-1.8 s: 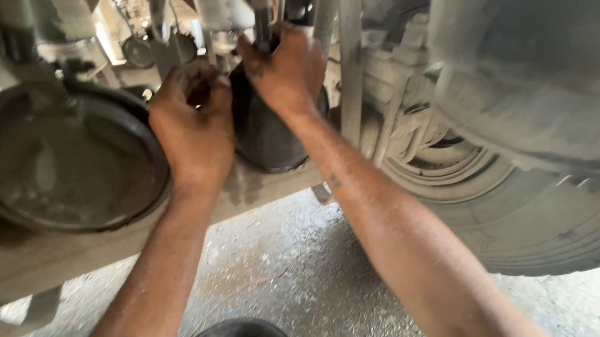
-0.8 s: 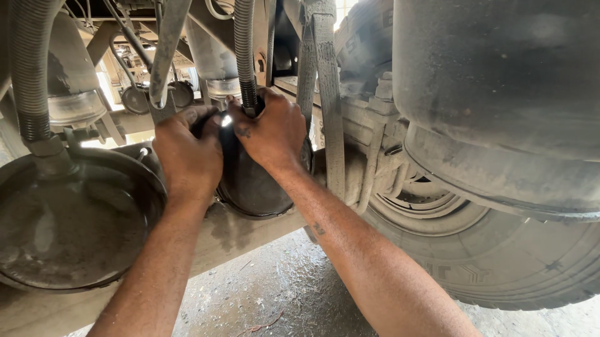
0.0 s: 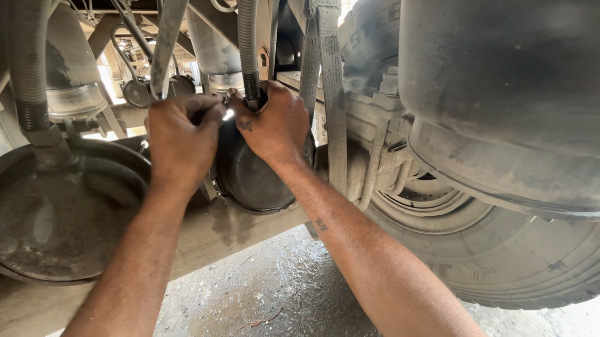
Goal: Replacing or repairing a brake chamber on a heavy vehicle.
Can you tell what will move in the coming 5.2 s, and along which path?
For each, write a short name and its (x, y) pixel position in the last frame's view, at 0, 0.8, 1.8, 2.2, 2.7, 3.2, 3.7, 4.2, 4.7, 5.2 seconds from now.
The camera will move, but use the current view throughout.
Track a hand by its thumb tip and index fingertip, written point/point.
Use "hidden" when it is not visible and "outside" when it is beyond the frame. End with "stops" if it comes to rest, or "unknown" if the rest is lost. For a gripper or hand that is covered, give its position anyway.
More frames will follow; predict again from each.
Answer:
small clamp nut: (224, 98) (226, 105) (226, 112) (229, 112) (227, 114) (225, 112) (227, 113) (226, 110) stops
left hand: (224, 110)/(223, 104) (222, 112)/(221, 99) (222, 107)/(221, 104) (221, 111)/(209, 106) (219, 109)/(212, 106) (221, 118)/(218, 103) (221, 107)/(218, 104) (220, 104)/(212, 101) (223, 104)/(212, 109) (222, 105)/(215, 114)

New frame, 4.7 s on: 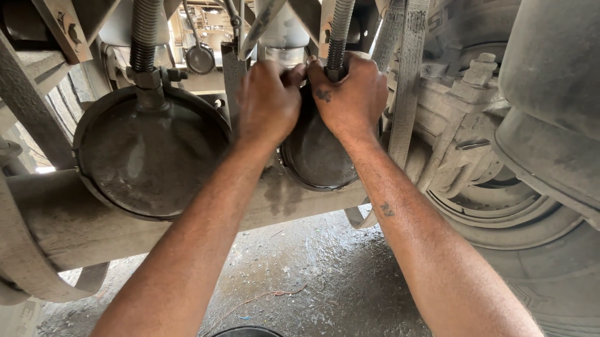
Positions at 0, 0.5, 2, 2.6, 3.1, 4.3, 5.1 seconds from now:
left hand: (302, 69)/(290, 73) (300, 69)/(290, 78) (296, 75)/(290, 62) (299, 73)/(288, 78) (301, 75)/(293, 87) outside/(254, 325) outside
right hand: (314, 63)/(327, 80) (315, 65)/(325, 77) (314, 64)/(327, 74) (316, 66)/(327, 78) (314, 65)/(328, 76) (333, 175)/(344, 182) outside/(319, 336)

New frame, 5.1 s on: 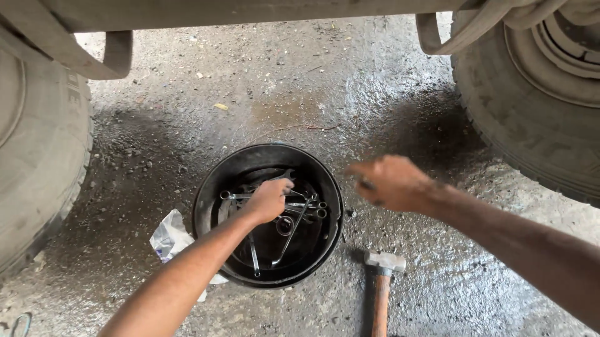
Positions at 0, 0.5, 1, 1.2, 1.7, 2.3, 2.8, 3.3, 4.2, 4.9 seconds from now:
open-end wrench: hidden hidden (310, 176) (312, 172) (325, 162) (359, 171) (389, 288) (406, 260) (360, 159) (452, 76)
long offset ring wrench: (292, 233) (292, 233) (292, 233) (292, 233) (292, 233) (292, 233) (300, 228) (310, 243) hidden hidden
left hand: (280, 195)/(291, 184) (285, 188)/(295, 185) (298, 146)/(305, 156) (299, 140)/(312, 151) (288, 129)/(298, 138) (275, 187)/(271, 197) (283, 234)/(285, 231) (295, 224)/(298, 221) (326, 112)/(343, 104) (411, 81)/(410, 99)
right hand: (361, 179)/(351, 167) (350, 199)/(342, 194) (324, 169)/(316, 176) (322, 166)/(315, 172) (324, 172)/(321, 180) (352, 175)/(353, 181) (373, 303)/(397, 313) (384, 270)/(390, 283) (377, 166)/(362, 144) (467, 61)/(455, 79)

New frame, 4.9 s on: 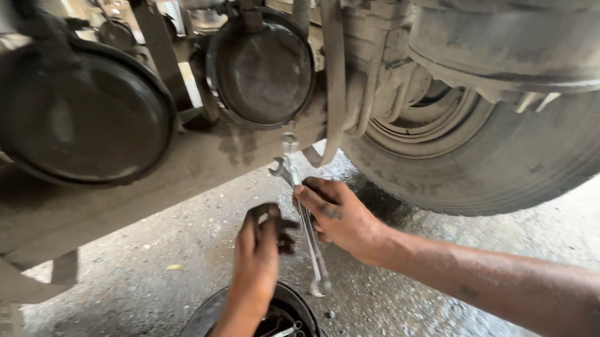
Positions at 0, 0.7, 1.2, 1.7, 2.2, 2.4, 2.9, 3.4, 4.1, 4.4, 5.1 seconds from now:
open-end wrench: (299, 195) (235, 162) (230, 123) (239, 114) (275, 107) (264, 113) (282, 114) (291, 7) outside outside outside
long offset ring wrench: (306, 217) (336, 144) (358, 68) outside (240, 65) (240, 83) (232, 84) (138, 19) outside outside outside
left hand: (272, 213)/(283, 218) (232, 147)/(226, 139) (221, 113)/(227, 92) (238, 119)/(242, 97) (271, 102)/(279, 115) (253, 101)/(280, 115) (255, 93)/(283, 100) (159, 18)/(207, 64) outside/(177, 31) outside/(135, 27) outside/(122, 8)
right hand: (295, 190)/(308, 191) (317, 136)/(310, 141) (329, 91)/(319, 49) (302, 56)/(289, 83) (296, 151)/(296, 143) (308, 133)/(315, 147) (282, 130)/(274, 132) (303, 20)/(291, 9) outside outside outside

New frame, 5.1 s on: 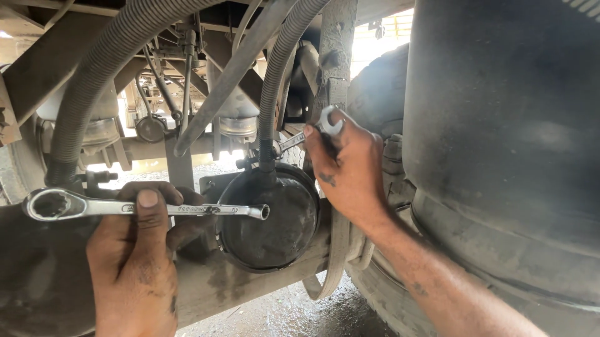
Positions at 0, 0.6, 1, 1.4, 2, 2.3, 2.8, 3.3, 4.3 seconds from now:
open-end wrench: (303, 137) (315, 140) (313, 168) (305, 162) (299, 160) stops
long offset ring wrench: (155, 209) (161, 208) (137, 214) (147, 201) (158, 184) (172, 182) (194, 202) (225, 170) (247, 170)
left hand: (148, 195)/(178, 201) (153, 197)/(180, 203) (147, 196)/(175, 203) (160, 179)/(190, 192) (169, 165)/(192, 198) (185, 164)/(200, 207) (201, 177)/(216, 192) (245, 176)/(232, 175) (252, 183)/(234, 158)
right hand: (312, 129)/(314, 134) (313, 133)/(313, 150) (318, 178)/(313, 165) (308, 166)/(300, 152) (295, 169)/(289, 157) (286, 156)/(287, 167) (280, 154)/(267, 150) stops

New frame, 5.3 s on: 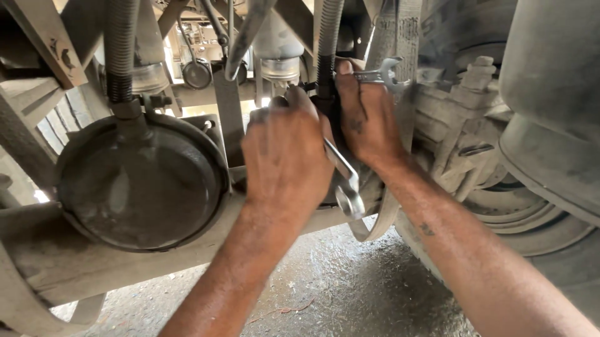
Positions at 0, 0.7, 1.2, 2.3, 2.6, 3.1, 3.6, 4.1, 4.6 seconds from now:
open-end wrench: (367, 76) (367, 80) (367, 74) (358, 75) (360, 71) (359, 66) (358, 73) stops
long offset ring wrench: (328, 150) (305, 186) (281, 181) (308, 83) (318, 151) (264, 186) (245, 78) (280, 50) (306, 93)
left hand: (318, 119)/(303, 114) (302, 138)/(278, 106) (277, 125)/(269, 90) (337, 78)/(312, 66) (332, 180)/(346, 170) (282, 198)/(285, 180) (270, 43)/(263, 78) (320, 48)/(291, 94) (322, 142)/(318, 111)
right hand: (345, 68)/(339, 105) (343, 71)/(340, 96) (344, 59)/(339, 89) (334, 81)/(327, 76) (339, 61)/(326, 99) (334, 53)/(335, 100) (340, 61)/(325, 59) (338, 66)/(324, 62) (331, 85)/(324, 63)

